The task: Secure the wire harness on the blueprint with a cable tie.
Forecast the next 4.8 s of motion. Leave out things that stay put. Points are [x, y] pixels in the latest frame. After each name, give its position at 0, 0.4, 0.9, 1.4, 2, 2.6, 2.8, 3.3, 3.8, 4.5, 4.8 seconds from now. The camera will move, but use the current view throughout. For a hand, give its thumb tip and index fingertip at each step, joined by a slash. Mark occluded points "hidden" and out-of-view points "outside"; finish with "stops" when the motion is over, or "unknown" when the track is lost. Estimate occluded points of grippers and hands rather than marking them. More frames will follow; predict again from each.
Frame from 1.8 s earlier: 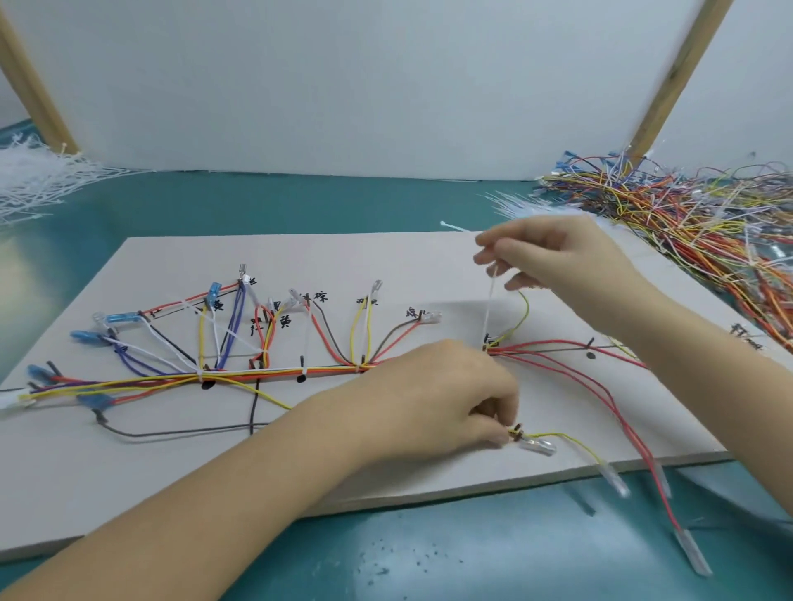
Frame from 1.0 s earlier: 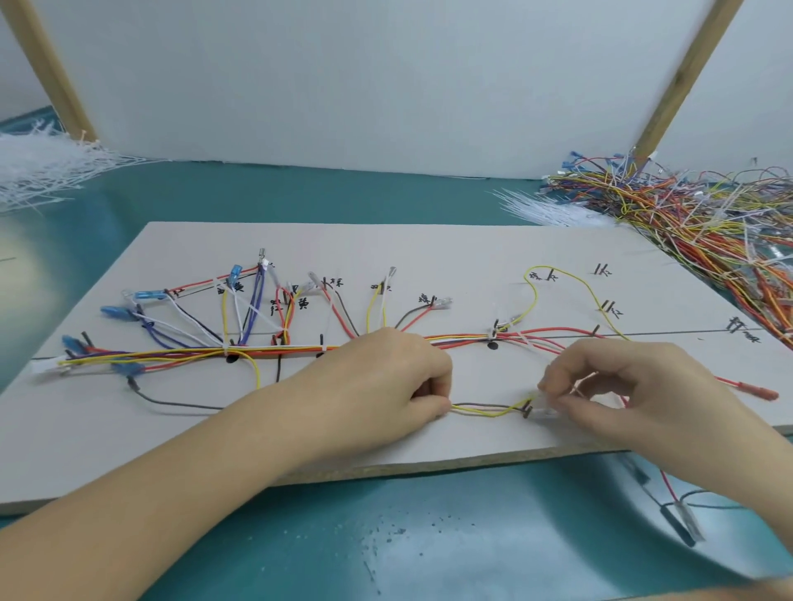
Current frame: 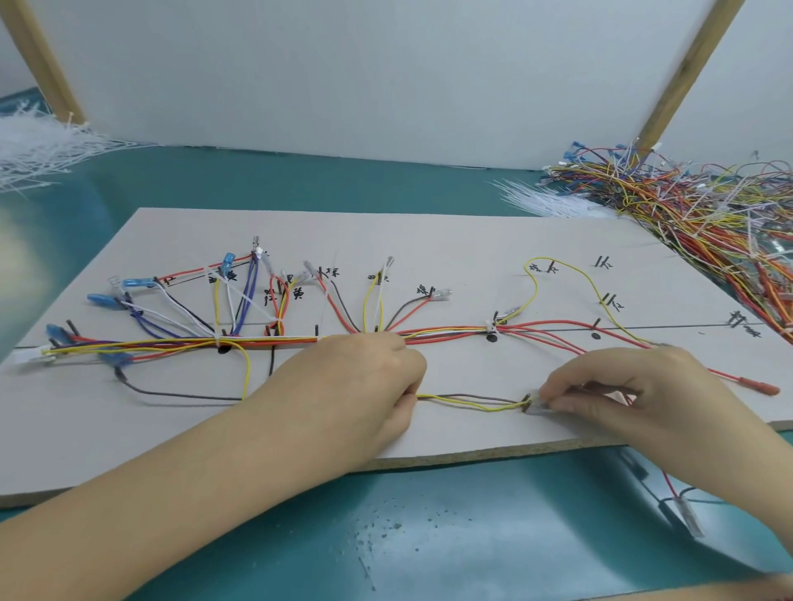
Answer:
multicolored wire harness: [357, 337] [359, 339] [352, 339] [344, 336] [347, 338] [344, 325] [345, 327] [348, 330] [352, 331] stops
white cable tie: hidden hidden [401, 316] [384, 338] [382, 354] [385, 334] [375, 345] [371, 366] [370, 390] stops
left hand: [432, 373]/[425, 385] [378, 437]/[384, 417] [373, 398]/[364, 410] [367, 386]/[376, 385] [373, 397]/[376, 406] [388, 362]/[360, 374] [380, 359]/[360, 378] [383, 361]/[373, 365] [386, 364]/[360, 377] [381, 349]/[382, 356] [381, 347]/[373, 368]
right hand: [547, 406]/[537, 413] [554, 394]/[523, 405] [411, 366]/[384, 292] [369, 362]/[373, 366] [363, 371]/[366, 383] [372, 348]/[355, 349] [371, 342]/[379, 375] [369, 352]/[400, 384] [364, 366]/[369, 395] [375, 342]/[386, 356] [374, 346]/[384, 359]

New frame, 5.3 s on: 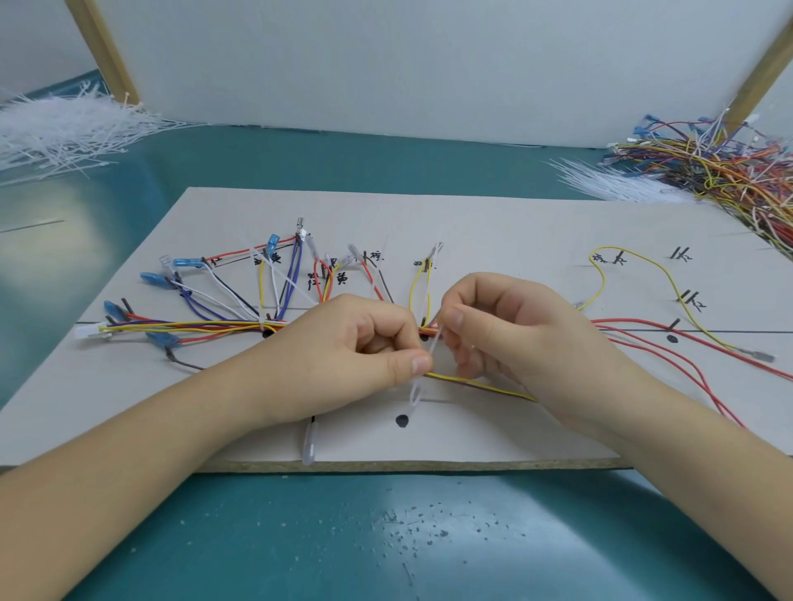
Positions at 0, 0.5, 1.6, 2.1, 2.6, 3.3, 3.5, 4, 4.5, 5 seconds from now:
cardboard blueprint board: [440, 291] [440, 291] [440, 291] [450, 308] [369, 309] [328, 311] stops
multicolored wire harness: [421, 330] [423, 331] [432, 331] [442, 328] [345, 331] [209, 324] [304, 329] stops
white cable tie: [421, 372] [444, 333] [265, 343] stops
left hand: [433, 362]/[412, 384] [431, 368]/[406, 384] [428, 292]/[431, 300] [423, 299]/[434, 304] [324, 319]/[335, 324] [474, 247]/[494, 253] [491, 333]/[513, 316] [472, 341]/[494, 352] [464, 347]/[487, 358] [458, 348]/[488, 357]
right hand: [436, 312]/[445, 333] [463, 270]/[469, 287] [574, 297]/[582, 298] [538, 329]/[546, 332] [449, 323]/[450, 331] [483, 304]/[503, 305] [567, 350]/[593, 344] [567, 327]/[579, 340] [586, 346]/[595, 360] [626, 279]/[623, 269]

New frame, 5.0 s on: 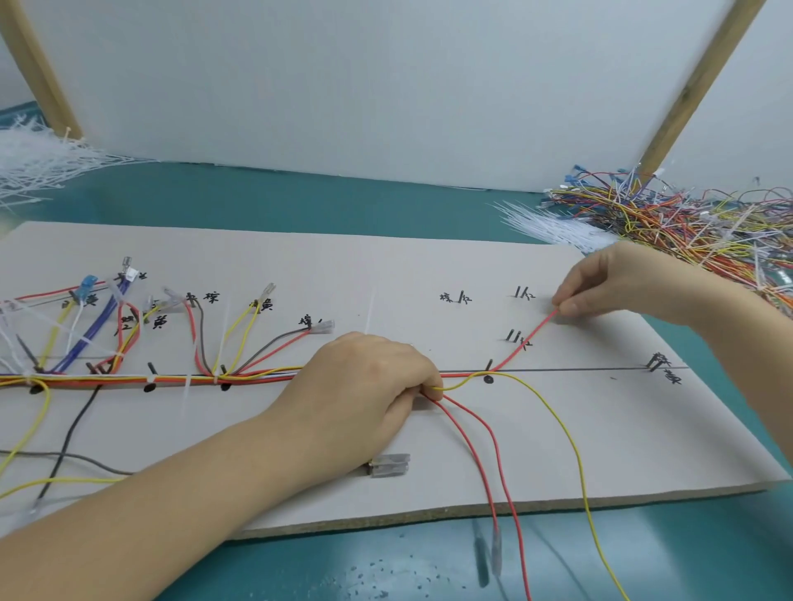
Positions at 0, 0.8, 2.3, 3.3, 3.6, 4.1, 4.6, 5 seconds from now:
left hand: [402, 391]/[431, 399] [422, 393]/[440, 400] [428, 391]/[440, 391] [434, 388]/[439, 404] [429, 389]/[447, 386] [428, 386]/[438, 386] [435, 386]/[455, 383] [444, 387]/[469, 372]
right hand: [560, 316]/[556, 307] [521, 253]/[495, 248] [511, 373]/[520, 383] [519, 331]/[513, 309] [508, 297]/[494, 282] [507, 392]/[500, 399] [608, 373]/[597, 393] [608, 347]/[595, 328]

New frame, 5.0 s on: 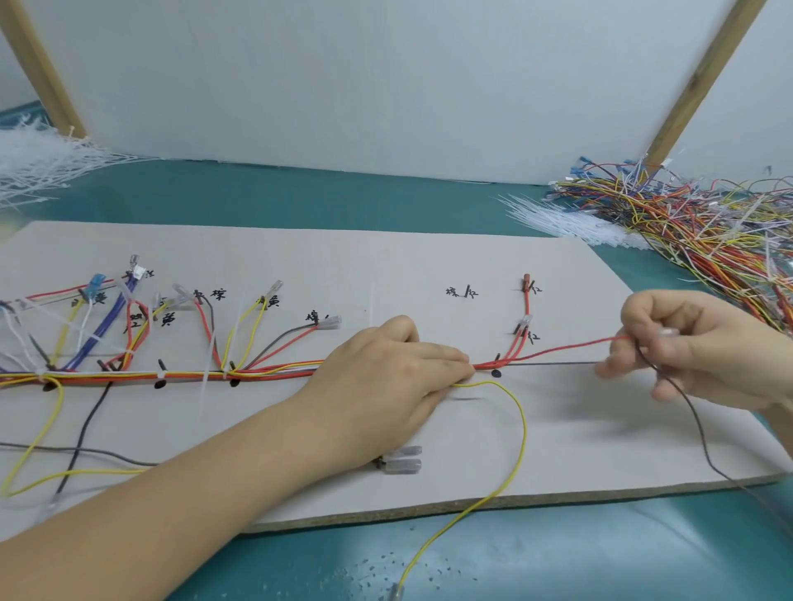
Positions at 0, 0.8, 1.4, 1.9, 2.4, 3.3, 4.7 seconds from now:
left hand: [452, 381]/[476, 366] [475, 387]/[506, 348] [475, 388]/[506, 352] [454, 383]/[483, 368] [438, 388]/[451, 401] [440, 379]/[453, 394] [441, 368]/[448, 362]
right hand: [617, 340]/[603, 321] [619, 315]/[610, 311] [458, 278]/[476, 285] [452, 272]/[429, 287] [461, 322]/[461, 323] [555, 384]/[543, 391] [582, 323]/[573, 322]

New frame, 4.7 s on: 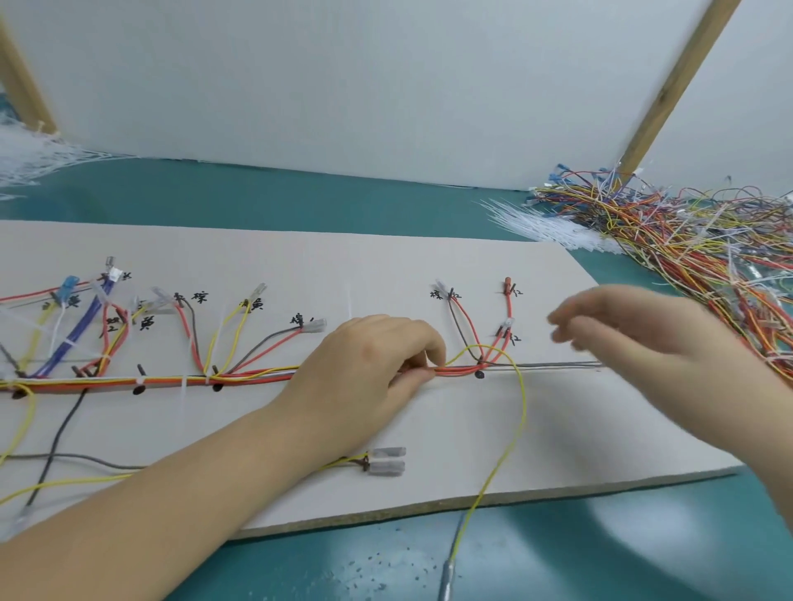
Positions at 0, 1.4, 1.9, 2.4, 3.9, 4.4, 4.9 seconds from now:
left hand: [426, 369]/[433, 364] [405, 383]/[434, 381] [430, 373]/[442, 373] [421, 384]/[441, 385] [471, 349]/[459, 352] [486, 366]/[493, 366] [450, 381]/[458, 381]
right hand: [560, 324]/[552, 324] [644, 363]/[645, 362] [577, 248]/[569, 254] [548, 234]/[554, 229] [472, 303]/[461, 296] [463, 332]/[463, 331] [461, 324]/[470, 332]

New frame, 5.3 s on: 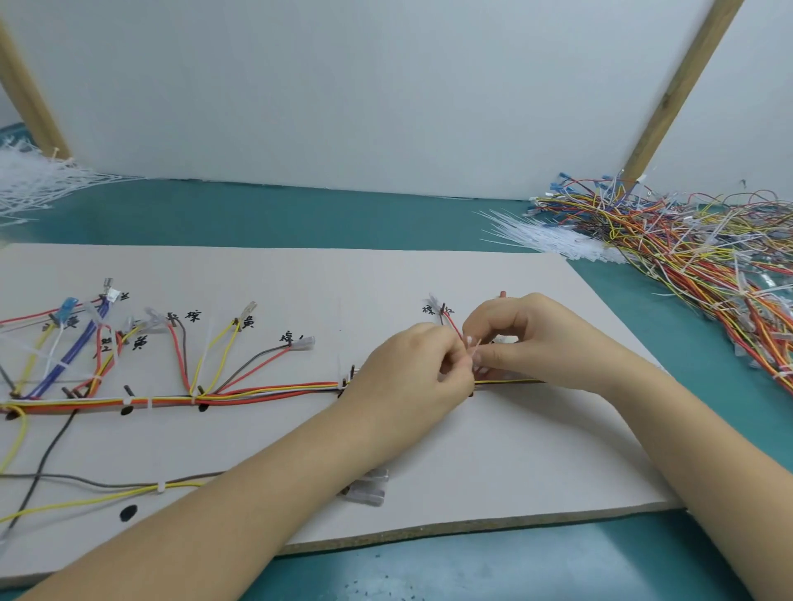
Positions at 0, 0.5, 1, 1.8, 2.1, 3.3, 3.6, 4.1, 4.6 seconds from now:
cardboard blueprint board: [260, 372] [260, 372] [260, 372] [260, 372] [260, 372] [261, 373] [261, 371] [327, 367] [396, 358]
multicolored wire harness: [230, 397] [230, 397] [230, 397] [230, 397] [230, 396] [231, 395] [232, 394] [289, 390] [365, 377]
white cable tie: [472, 349] [472, 351] [473, 355] [473, 366] [476, 346] stops
left hand: [467, 353]/[462, 374] [465, 348]/[461, 372] [470, 344]/[463, 372] [472, 343]/[476, 362] [467, 361]/[472, 377] [346, 385]/[350, 390] [344, 386]/[344, 396] [420, 376]/[418, 380] [489, 348]/[482, 351]
right hand: [466, 356]/[463, 357] [465, 358]/[468, 359] [472, 347]/[464, 363] [469, 329]/[473, 335] [483, 296]/[488, 311] [461, 379]/[455, 382] [463, 370]/[459, 382] [524, 371]/[527, 383] [579, 359]/[565, 361]

